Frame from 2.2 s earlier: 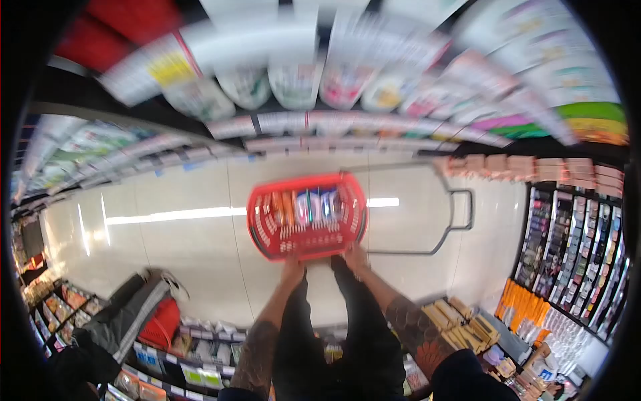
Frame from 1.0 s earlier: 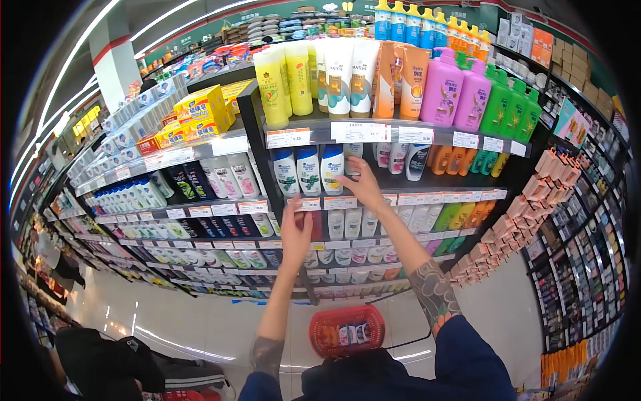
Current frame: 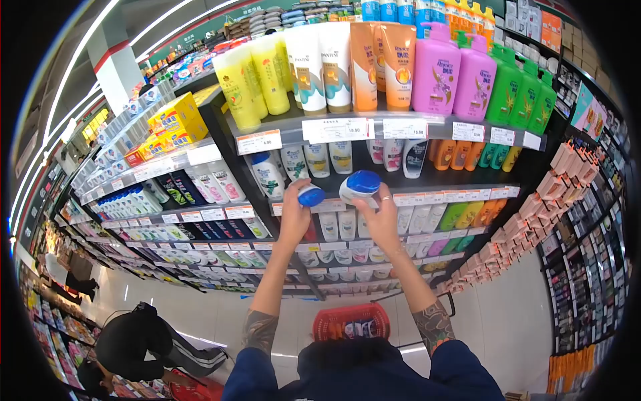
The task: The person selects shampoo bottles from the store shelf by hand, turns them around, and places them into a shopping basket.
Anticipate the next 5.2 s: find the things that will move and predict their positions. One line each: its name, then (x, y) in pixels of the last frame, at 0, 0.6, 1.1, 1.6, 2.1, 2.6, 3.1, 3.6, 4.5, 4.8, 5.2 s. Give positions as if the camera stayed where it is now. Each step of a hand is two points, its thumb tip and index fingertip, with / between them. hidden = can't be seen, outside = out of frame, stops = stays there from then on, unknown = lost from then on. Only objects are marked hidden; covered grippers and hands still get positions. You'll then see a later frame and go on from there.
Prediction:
green-label Head & Shoulders bottle: (309, 196) (341, 333) (338, 336) (339, 341) (340, 344) (338, 345) (335, 347) (339, 346) (326, 347) (325, 347) (384, 347)
lemon-label Head & Shoulders bottle: (360, 188) (372, 333) (367, 334) (373, 340) (374, 344) (374, 346) (372, 348) (374, 344) (391, 343) (390, 344) (387, 340)
left hand: (309, 199)/(305, 182) (339, 321)/(349, 320) (334, 332)/(340, 326) (342, 344)/(346, 333) (342, 349)/(347, 338) (341, 352)/(345, 341) (317, 335)/(342, 333) (318, 335)/(343, 335) (302, 328)/(357, 323) (302, 332)/(360, 324) (357, 400)/(422, 347)
right hand: (355, 201)/(364, 183) (375, 327)/(373, 324) (370, 329)/(368, 322) (376, 339)/(374, 326) (392, 335)/(370, 329) (393, 338)/(368, 333) (388, 342)/(367, 336) (387, 338)/(369, 332) (410, 326)/(367, 329) (401, 327)/(362, 335) (395, 324)/(360, 333)

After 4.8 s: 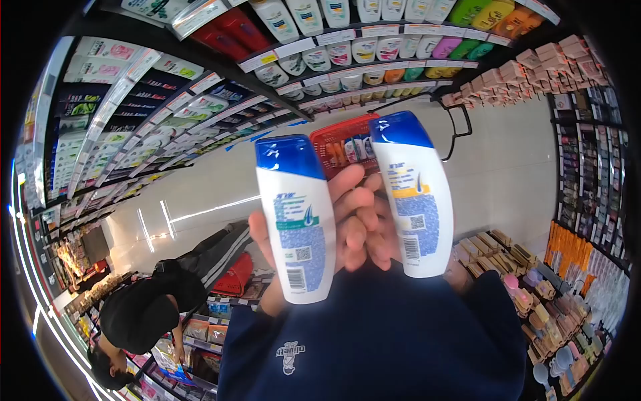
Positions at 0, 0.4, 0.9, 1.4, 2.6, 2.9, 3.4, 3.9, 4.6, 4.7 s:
green-label Head & Shoulders bottle: (296, 219) (467, 316) (445, 320) (309, 213) (307, 218) (312, 218) (318, 215) (312, 190) (319, 197) (317, 195)
lemon-label Head & Shoulders bottle: (414, 194) (400, 191) (399, 193) (421, 192) (426, 197) (431, 196) (413, 194) (374, 182) (349, 179) (349, 183)
left hand: (237, 210)/(352, 166) outside/(507, 252) outside/(471, 268) (235, 196)/(328, 141) (247, 193)/(337, 149) (246, 196)/(344, 147) (261, 186)/(348, 151) (300, 171)/(313, 155) (302, 182)/(316, 170) (298, 182)/(312, 170)
right hand: (430, 161)/(360, 185) (419, 156)/(355, 183) (420, 155)/(345, 169) (480, 167)/(371, 156) (475, 167)/(364, 163) (478, 170)/(368, 163) (482, 194)/(371, 166) (384, 180)/(377, 152) (353, 183)/(364, 150) (352, 184)/(354, 163)

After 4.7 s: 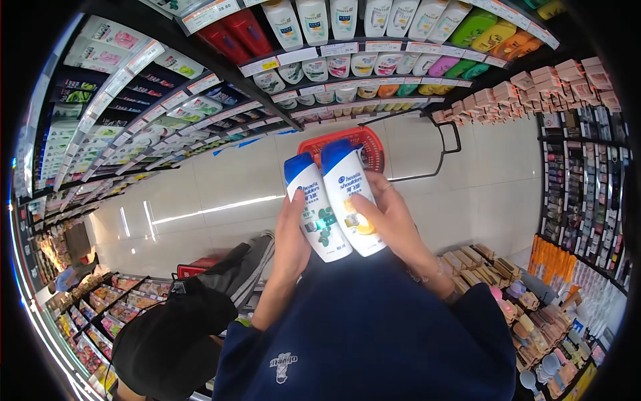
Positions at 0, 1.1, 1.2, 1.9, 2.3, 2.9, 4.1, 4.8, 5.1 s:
green-label Head & Shoulders bottle: (317, 208) (332, 167) (327, 166) stops
lemon-label Head & Shoulders bottle: (353, 197) (341, 170) (335, 169) (333, 162) stops
green-label Head & Shoulders bottle: outside outside outside outside outside outside (198, 94) (203, 150) (204, 156)
left hand: (300, 194)/(312, 182) (325, 208)/(319, 198) (319, 203)/(315, 194) (321, 211)/(319, 205) (317, 224)/(314, 221) (305, 210)/(303, 207) (154, 188)/(177, 129) (175, 273)/(197, 183) (186, 270)/(203, 182)
right hand: (355, 199)/(355, 177) (330, 169)/(341, 166) (324, 168)/(335, 164) (348, 173)/(349, 168) (361, 153)/(362, 151) outside (155, 112)/(187, 59) (177, 110)/(155, 98) (165, 131)/(154, 106)

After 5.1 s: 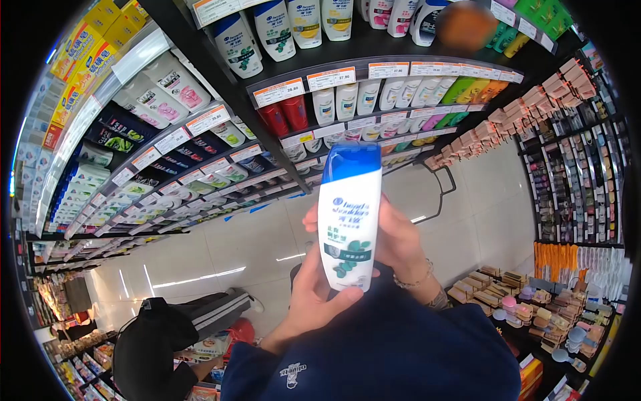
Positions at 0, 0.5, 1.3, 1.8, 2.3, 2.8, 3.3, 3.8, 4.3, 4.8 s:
green-label Head & Shoulders bottle: (350, 218) (325, 241) (338, 235) (344, 224) (361, 233) (368, 225) (379, 237) (368, 227) (361, 219) (361, 219)
left hand: (359, 290)/(346, 235) (308, 296)/(366, 255) (287, 255)/(366, 249) (356, 266)/(306, 218) (361, 248)/(365, 227) (357, 233)/(357, 241) (356, 267)/(342, 264) (364, 259)/(353, 255) (364, 263)/(353, 259) (360, 269)/(347, 265)
right hand: (389, 202)/(326, 180) (338, 225)/(333, 180) (355, 204)/(353, 177) (376, 206)/(334, 177) (411, 180)/(356, 182) (369, 220)/(368, 223) (371, 226)/(376, 231) (363, 221)/(368, 224) (398, 204)/(397, 198) (447, 173)/(451, 178)

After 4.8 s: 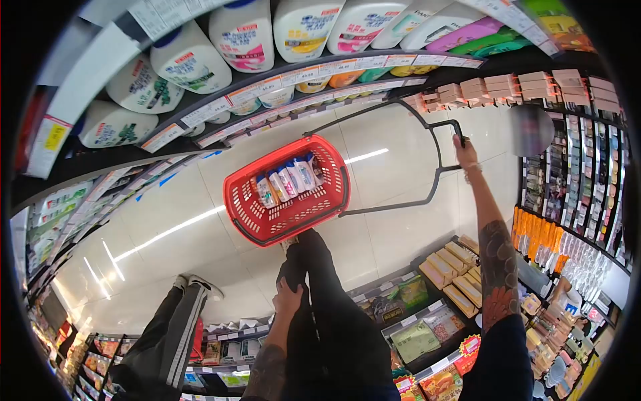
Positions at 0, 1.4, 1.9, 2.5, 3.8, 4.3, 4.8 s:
red shopping basket: (287, 188) (232, 261) (169, 275) (106, 316) (129, 314) (109, 327) (87, 362)
left hand: (300, 286)/(281, 277) (214, 364)/(222, 361) (166, 365)/(175, 361) (162, 355)/(167, 350) unknown
right hand: (455, 135)/(458, 141) (270, 280)/(278, 273) (215, 283)/(225, 269) (148, 310)/(151, 302) (259, 247)/(263, 243) (258, 244)/(272, 234) (181, 265)/(191, 242)

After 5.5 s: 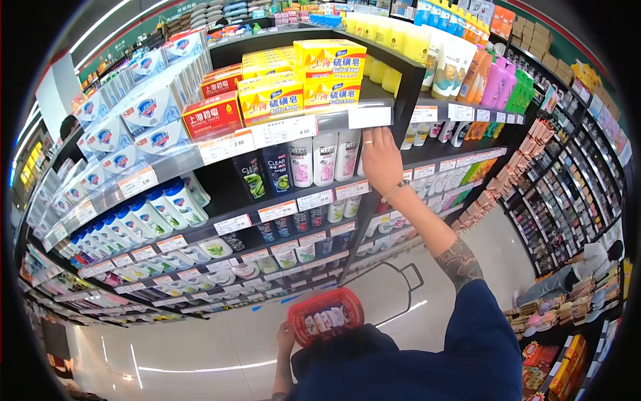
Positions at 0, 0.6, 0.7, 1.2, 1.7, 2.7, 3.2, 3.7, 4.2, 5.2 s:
white and pink Clear bottle: (367, 155) (368, 156) (369, 156) (369, 159) (350, 285) (293, 314) (315, 320) (323, 322) stops
white and pink Clear bottle: (347, 155) (347, 155) (347, 155) (347, 155) (347, 155) (378, 179) (350, 294) (354, 307) stops
left hand: (289, 325)/(288, 322) (303, 313)/(298, 306) (307, 310)/(302, 304) (314, 301)/(310, 292) (367, 299)/(353, 271) (286, 315)/(298, 292) (292, 310)/(319, 298) (304, 312)/(326, 303) stops
right hand: (369, 145)/(371, 129) (377, 148)/(373, 133) (379, 150)/(374, 135) (390, 160)/(382, 148) (372, 265)/(352, 250) (359, 191)/(378, 164) (339, 278)/(336, 269) (345, 287)/(338, 280) (347, 286)/(338, 279) (351, 285)/(342, 278)

